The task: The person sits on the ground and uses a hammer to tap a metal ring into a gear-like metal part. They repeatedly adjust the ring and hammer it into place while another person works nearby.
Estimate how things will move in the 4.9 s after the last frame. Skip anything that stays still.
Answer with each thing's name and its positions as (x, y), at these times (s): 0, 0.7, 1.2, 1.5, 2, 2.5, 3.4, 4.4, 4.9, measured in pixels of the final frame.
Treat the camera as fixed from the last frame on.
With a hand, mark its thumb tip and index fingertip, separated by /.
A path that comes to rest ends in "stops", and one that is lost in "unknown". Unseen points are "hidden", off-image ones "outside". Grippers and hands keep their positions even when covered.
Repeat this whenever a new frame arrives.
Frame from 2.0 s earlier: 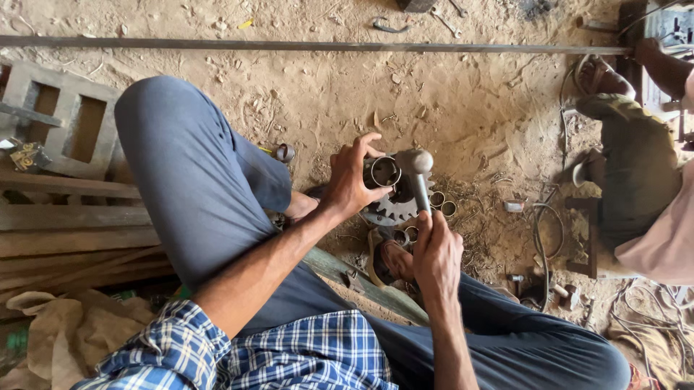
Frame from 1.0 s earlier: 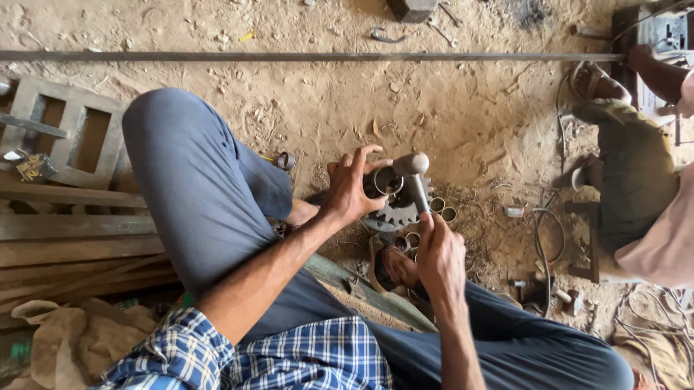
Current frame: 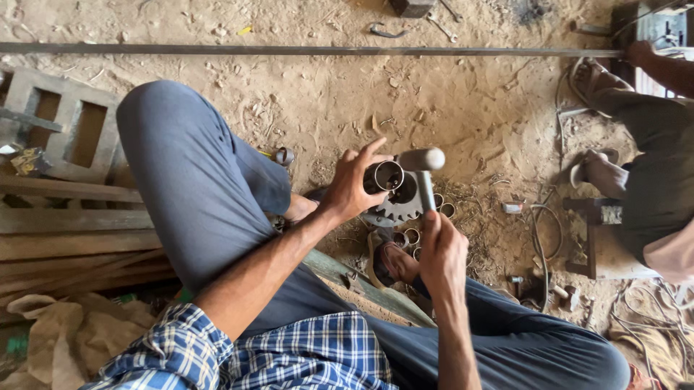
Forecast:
metal-handled hammer: (424, 184) (428, 221) (429, 206) (460, 192) (425, 202) (433, 205) (425, 189) (420, 190) (442, 188)
metal ring: (388, 174) (375, 170) (376, 172) (377, 172) (383, 168) (385, 172) (388, 174) stops
left hand: (389, 196)/(381, 139) (377, 184)/(376, 151) (386, 188)/(373, 157) (386, 190)/(373, 158) (386, 189)/(380, 152) (394, 190)/(382, 156) (391, 193)/(387, 156) (396, 200)/(389, 161) (397, 198)/(387, 163)
right hand: (435, 215)/(424, 233) (434, 247)/(423, 262) (430, 234)/(425, 250) (448, 232)/(455, 228) (427, 230)/(420, 251) (426, 238)/(429, 245) (421, 224)/(422, 232) (416, 226)/(427, 222) (438, 222)/(432, 238)

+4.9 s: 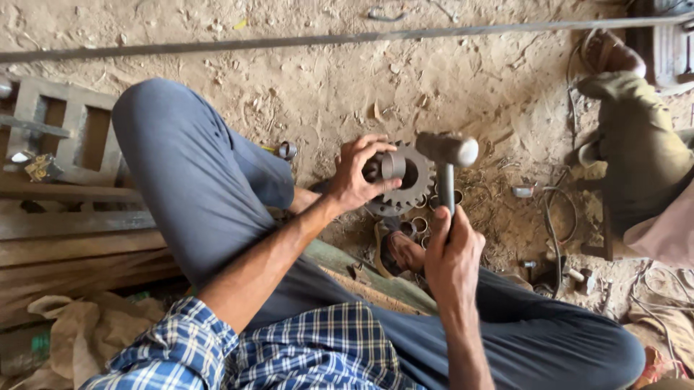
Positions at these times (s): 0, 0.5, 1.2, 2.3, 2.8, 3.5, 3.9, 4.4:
metal-handled hammer: (446, 177) (430, 177) (402, 201) (406, 206) (404, 207) (315, 254) (291, 251) (299, 248)
metal ring: (393, 166) (393, 165) (364, 142) hidden hidden hidden hidden hidden
left hand: (401, 188)/(390, 152) (391, 188)/(390, 151) (371, 161)/(360, 123) (338, 140)/(336, 121) (358, 179)/(359, 165) (354, 142)/(359, 143) (378, 148)/(374, 136) (385, 147)/(383, 134)
right hand: (442, 211)/(438, 227) (427, 207)/(422, 219) (402, 232)/(407, 242) (403, 236)/(409, 246) (408, 234)/(407, 247) (337, 273)/(341, 253) (304, 254)/(312, 253) (271, 252)/(266, 243)

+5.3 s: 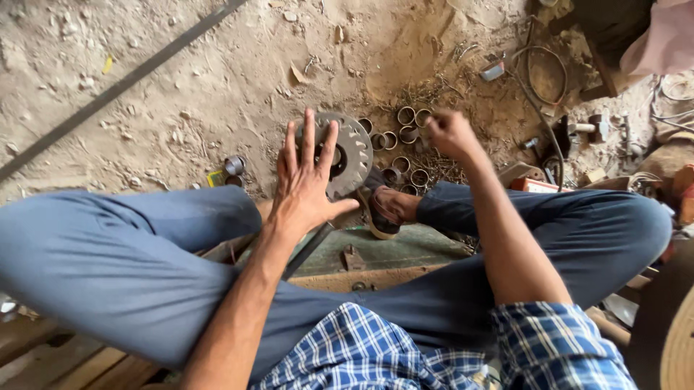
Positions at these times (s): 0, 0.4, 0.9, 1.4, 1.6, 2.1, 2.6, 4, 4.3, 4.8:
metal ring: hidden hidden hidden hidden hidden hidden (381, 150) (346, 178) stops
left hand: (354, 213)/(333, 123) (352, 200)/(331, 119) (347, 200)/(328, 125) (352, 201)/(332, 125) (349, 201)/(332, 124) (350, 194)/(334, 117) (350, 191)/(332, 114) (343, 186)/(349, 164) (345, 186)/(351, 167) (349, 188)/(350, 167)
right hand: (427, 120)/(424, 119) (367, 164)/(365, 159) (374, 173)/(372, 167) (382, 185)/(384, 183) (382, 181)/(383, 181) (377, 143)/(374, 146) (384, 143)/(390, 140) (347, 215)/(352, 198) (351, 217)/(355, 202) (351, 215)/(366, 207)

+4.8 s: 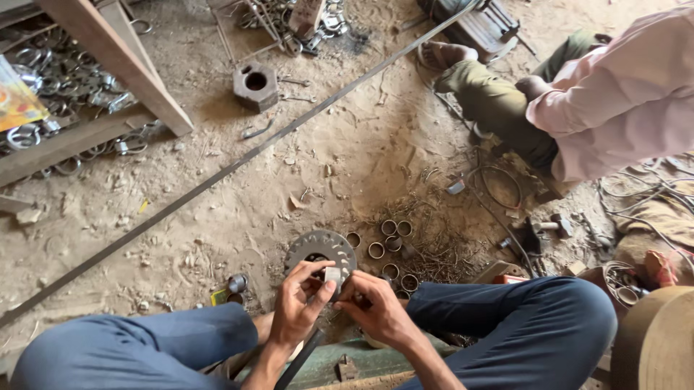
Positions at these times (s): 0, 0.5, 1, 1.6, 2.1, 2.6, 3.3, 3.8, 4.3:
metal ring: (332, 277) (326, 273) (324, 276) (304, 271) (296, 271) (301, 266) (299, 275) stops
dark-handled metal file: hidden hidden hidden hidden hidden (360, 378) (357, 288) (349, 297) (344, 301)
left hand: (333, 284)/(334, 265) (330, 283)/(326, 262) (320, 278)/(325, 267) (297, 262)/(306, 255) (285, 264)/(298, 254) (312, 274)/(291, 251) (312, 281)/(293, 255) (308, 284)/(293, 259) (312, 288)/(293, 257)
right hand: (337, 308)/(350, 300) (336, 301)/(349, 297) (333, 308)/(341, 302) outside/(358, 383) (369, 386)/(370, 375) (373, 378)/(365, 364) (372, 291)/(368, 286) (353, 303)/(354, 293) (347, 311)/(349, 297)

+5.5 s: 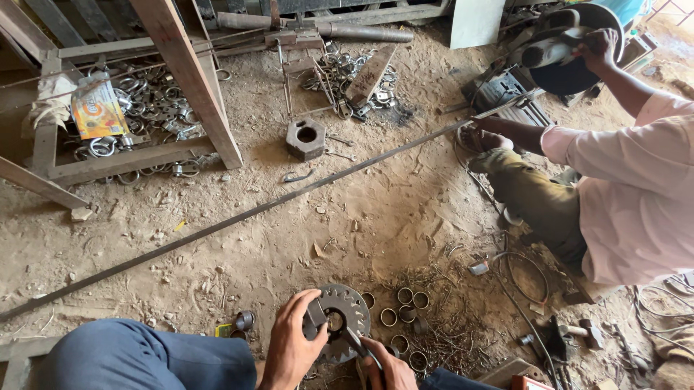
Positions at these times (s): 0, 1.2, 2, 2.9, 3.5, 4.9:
dark-handled metal file: (359, 344) (362, 326) (339, 318) (336, 320) (349, 331) (346, 329)
left hand: (325, 325)/(316, 289) (330, 326)/(328, 295) (329, 327)/(325, 298) (330, 328)/(321, 294) (331, 330)/(329, 298) (332, 329)/(323, 297)
right hand: (366, 355)/(363, 333) (365, 331)/(363, 316) (345, 334)/(343, 309) (339, 335)/(338, 314) (347, 333)/(344, 318) (344, 334)/(343, 316)

